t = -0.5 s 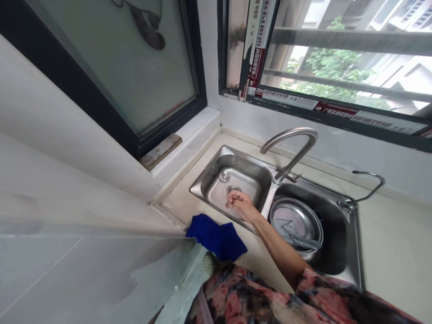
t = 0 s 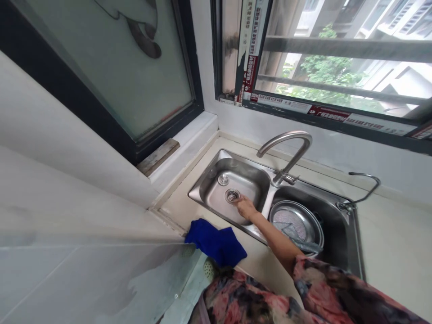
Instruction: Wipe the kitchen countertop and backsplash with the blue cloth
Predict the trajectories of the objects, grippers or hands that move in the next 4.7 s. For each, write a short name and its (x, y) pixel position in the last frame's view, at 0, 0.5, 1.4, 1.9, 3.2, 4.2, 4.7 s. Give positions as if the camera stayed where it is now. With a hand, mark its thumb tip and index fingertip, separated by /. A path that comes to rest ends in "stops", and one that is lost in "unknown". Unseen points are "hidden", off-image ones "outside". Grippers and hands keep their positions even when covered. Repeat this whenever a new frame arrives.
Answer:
right hand: (231, 196)/(231, 201) (228, 207)/(231, 207) (248, 200)/(247, 202) (263, 193)/(262, 195) (268, 199)/(267, 203) (255, 205)/(253, 207) (246, 214)/(244, 214)

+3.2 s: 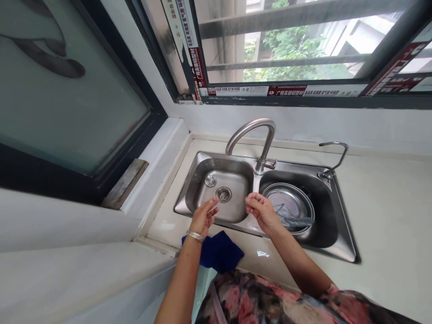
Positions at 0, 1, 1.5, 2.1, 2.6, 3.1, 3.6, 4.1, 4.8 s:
blue cleaning cloth: (216, 252) (216, 252) (216, 252) (205, 245) (157, 236) (180, 240) (204, 241) (159, 232) (210, 249)
left hand: (214, 201)/(214, 197) (212, 203)/(203, 194) (192, 203)/(199, 199) (169, 309)/(174, 289) outside unknown
right hand: (246, 199)/(248, 201) (234, 210)/(235, 210) (230, 220)/(229, 220) (212, 262)/(200, 253) (157, 243)/(145, 237) (184, 253)/(176, 249) (211, 255)/(198, 247) (155, 241)/(148, 237) (213, 264)/(202, 257)

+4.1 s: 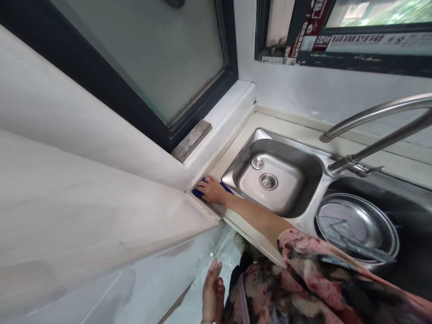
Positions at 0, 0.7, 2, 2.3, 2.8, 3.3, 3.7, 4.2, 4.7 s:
blue cleaning cloth: (203, 190) (246, 227) (212, 194) (212, 193) (212, 193) stops
left hand: (219, 270)/(215, 263) (217, 258)/(216, 251) (221, 253)/(220, 247) (222, 253)/(222, 247) (224, 249)/(224, 243) (225, 251)/(223, 243) (224, 254)/(223, 246) stops
right hand: (201, 196)/(195, 191) (249, 239)/(240, 228) (227, 206)/(216, 208) (222, 216)/(219, 212) (222, 213)/(220, 213) (220, 212)/(220, 213) (215, 209)/(215, 210) stops

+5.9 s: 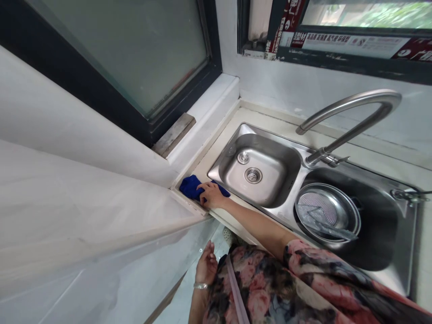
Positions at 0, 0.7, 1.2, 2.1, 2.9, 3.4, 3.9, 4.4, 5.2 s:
right hand: (205, 206)/(202, 206) (199, 201)/(197, 203) (197, 201)/(195, 202) (204, 206)/(204, 207) (205, 206)/(204, 207) (201, 203)/(201, 205) (205, 206)/(204, 207) (200, 202)/(199, 204) (201, 203)/(200, 204)

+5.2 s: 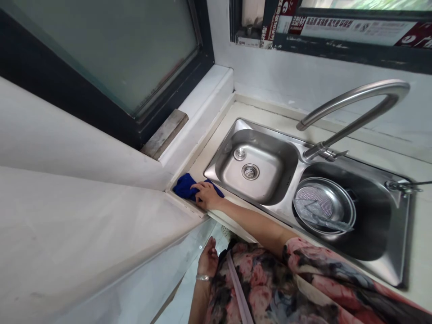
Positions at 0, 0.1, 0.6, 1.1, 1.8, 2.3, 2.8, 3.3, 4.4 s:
blue cleaning cloth: (188, 187) (187, 187) (187, 188) (195, 196) (195, 196) (195, 196) (193, 195) (246, 223) (201, 197)
left hand: (212, 243)/(211, 238) (212, 243)/(211, 237) (209, 248)/(207, 243) (210, 242)/(208, 231) (219, 248)/(215, 241) (214, 256)/(212, 254) (199, 267)/(208, 263) (215, 251)/(217, 244) (208, 256)/(209, 253)
right hand: (198, 204)/(197, 205) (197, 203)/(196, 204) (191, 199)/(195, 201) (219, 238)/(222, 241) (216, 250)/(221, 254) (209, 254)/(214, 250) (179, 195)/(170, 188) (240, 233)/(231, 225) (188, 200)/(185, 198)

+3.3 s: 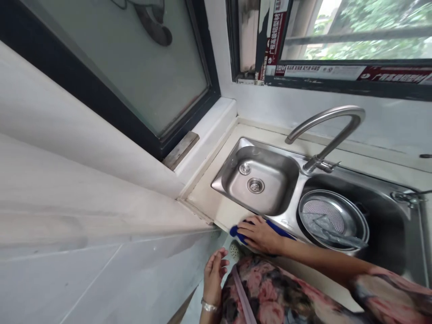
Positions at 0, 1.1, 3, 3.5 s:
blue cleaning cloth: (251, 231) (209, 205) (266, 228) outside
left hand: (221, 253)/(223, 251) (215, 265)/(216, 262) unknown
right hand: (245, 241)/(237, 233) (197, 208)/(195, 206) (251, 228)/(250, 218) (428, 299)/(431, 282)

